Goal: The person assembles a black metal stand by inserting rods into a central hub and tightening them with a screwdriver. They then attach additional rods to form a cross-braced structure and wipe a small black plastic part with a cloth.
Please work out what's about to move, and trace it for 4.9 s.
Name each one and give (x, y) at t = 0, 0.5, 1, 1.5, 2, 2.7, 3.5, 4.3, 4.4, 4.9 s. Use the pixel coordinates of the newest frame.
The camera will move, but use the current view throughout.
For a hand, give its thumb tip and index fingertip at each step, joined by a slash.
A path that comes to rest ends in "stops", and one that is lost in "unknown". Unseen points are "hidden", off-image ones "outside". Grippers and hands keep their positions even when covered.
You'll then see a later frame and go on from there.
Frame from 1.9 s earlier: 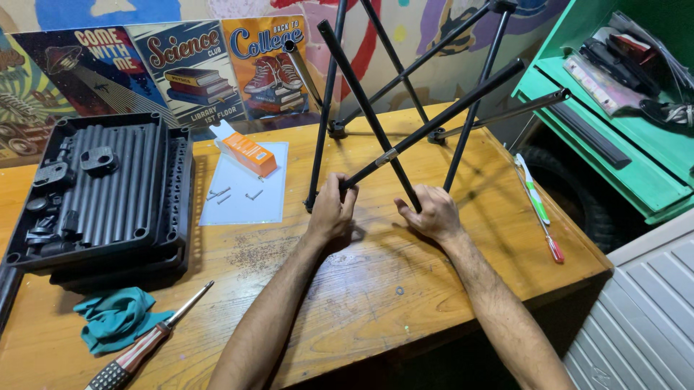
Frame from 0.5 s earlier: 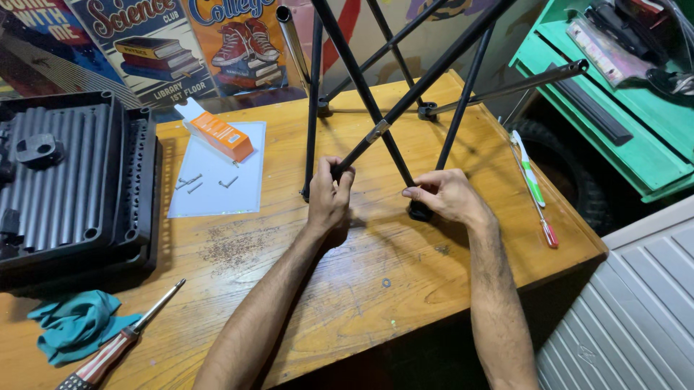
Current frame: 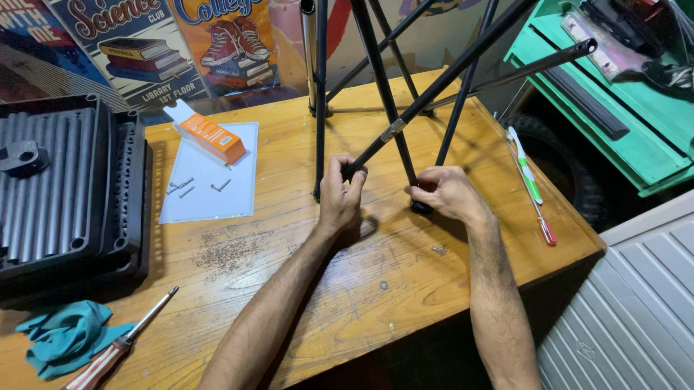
black metal folding stand: (395, 117) (414, 115) (412, 108) (409, 104) (404, 101) (401, 104) (393, 108) (387, 120) (388, 120) (387, 128)
left hand: (360, 169)/(354, 166) (374, 167)/(368, 160) (374, 164)/(366, 156) (369, 164)/(362, 154) (363, 159)/(358, 151) (365, 160)/(355, 151) (361, 162)/(352, 154) (355, 170)/(349, 160) (354, 172)/(349, 164) (352, 178)/(347, 169)
right hand: (408, 189)/(415, 189) (427, 184)/(436, 184) (422, 187)/(434, 183) (424, 185)/(435, 177) (423, 184)/(435, 177) (424, 183)/(439, 174) (425, 180)/(441, 174) (419, 187)/(437, 175) stops

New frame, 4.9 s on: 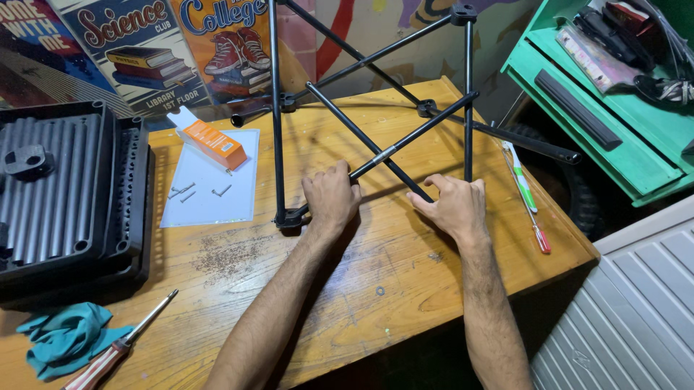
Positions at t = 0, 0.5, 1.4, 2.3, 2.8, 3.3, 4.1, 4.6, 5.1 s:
black metal folding stand: (382, 136) (382, 144) (407, 133) (363, 134) stops
teal cloth: (67, 336) (67, 336) (67, 336) (73, 332) outside (8, 200) (24, 155) outside outside
black plastic connector: (28, 161) (28, 161) (28, 161) (28, 161) (28, 161) (25, 170) outside outside outside
left hand: (348, 185)/(343, 176) (350, 192)/(342, 178) (323, 206)/(308, 181) (91, 337)/(49, 319) (6, 312)/outside outside outside outside outside
right hand: (409, 197)/(427, 185) (406, 201)/(424, 189) (345, 197)/(355, 183) (90, 303)/(87, 281) (2, 346)/outside (30, 190)/(22, 164) (54, 143)/(48, 120) outside outside

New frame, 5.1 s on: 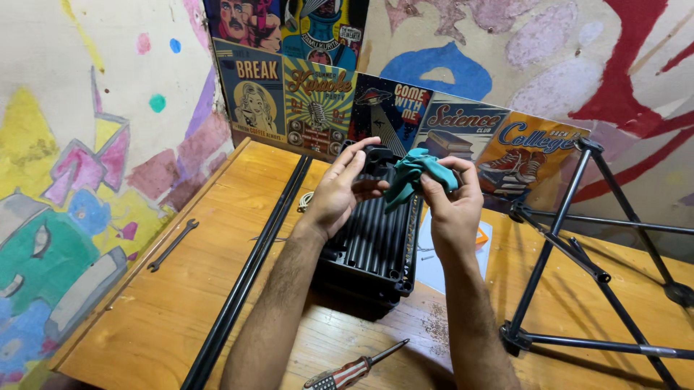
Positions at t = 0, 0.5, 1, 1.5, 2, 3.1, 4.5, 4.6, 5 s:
teal cloth: (416, 174) (405, 189) (421, 185) (421, 181) (412, 193) (408, 188) (454, 177) (452, 177) (437, 176)
black plastic connector: (378, 159) (388, 177) (402, 164) (393, 157) (400, 156) (398, 165) (462, 153) (461, 153) (440, 154)
black plastic connector: hidden hidden hidden hidden hidden hidden (345, 166) (358, 177) (371, 195)
left hand: (358, 154)/(376, 141) (391, 190)/(399, 170) (403, 182)/(404, 154) (403, 178)/(392, 148) (409, 188)/(400, 156) (390, 185)/(390, 158) (347, 181)/(344, 155) (356, 190)/(352, 164) (369, 208)/(366, 180)
right hand: (426, 177)/(439, 162) (397, 185)/(403, 169) (420, 177)/(431, 165) (411, 186)/(417, 169) (407, 191)/(412, 171) (392, 188)/(410, 176) (460, 168)/(472, 155) (457, 170)/(470, 156) (440, 173)/(452, 158)

